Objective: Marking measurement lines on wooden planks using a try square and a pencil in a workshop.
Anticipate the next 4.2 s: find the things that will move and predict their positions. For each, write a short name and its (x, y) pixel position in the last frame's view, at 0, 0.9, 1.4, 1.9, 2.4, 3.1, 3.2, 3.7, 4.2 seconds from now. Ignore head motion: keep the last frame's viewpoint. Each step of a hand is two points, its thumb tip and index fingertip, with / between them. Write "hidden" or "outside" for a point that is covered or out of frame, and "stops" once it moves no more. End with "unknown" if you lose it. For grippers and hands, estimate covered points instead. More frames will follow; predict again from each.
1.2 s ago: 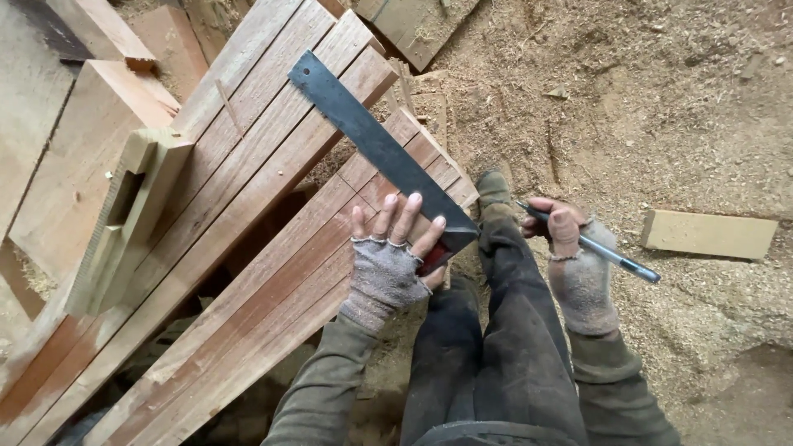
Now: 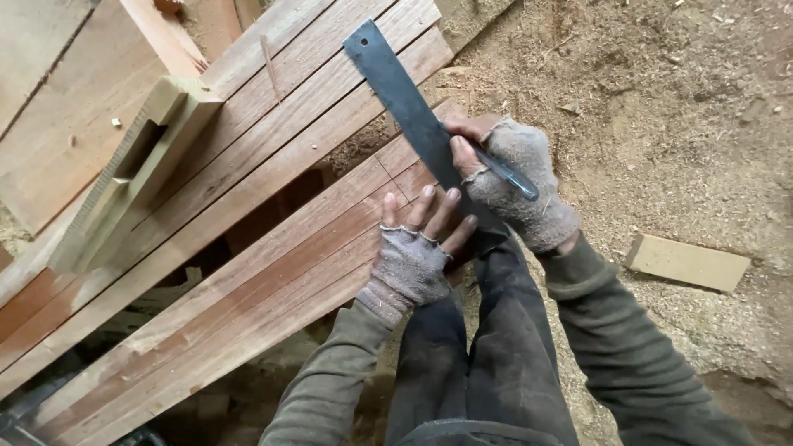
metal try square with red handle: (423, 134) (428, 135) (426, 134) (423, 132) (423, 132) (423, 133) (425, 133) (425, 132) (382, 229)
dark marking pen: (494, 165) (501, 140) (513, 169) (538, 207) (555, 236) (534, 176) (507, 147) (546, 216) (602, 311)
left hand: (460, 262)/(478, 219) (462, 263)/(479, 219) (463, 265)/(480, 219) (469, 263)/(478, 218) (471, 262)/(481, 217) (471, 261)/(481, 218) (468, 266)/(480, 218) (470, 262)/(481, 218) (436, 337)/(418, 314)
right hand: (453, 139)/(444, 122) (459, 122)/(447, 110) (473, 148)/(459, 141) (494, 180)/(479, 169) (514, 207)/(500, 198) (485, 155)/(479, 138) (463, 129)/(454, 112) (503, 192)/(491, 185) (576, 306)/(573, 300)

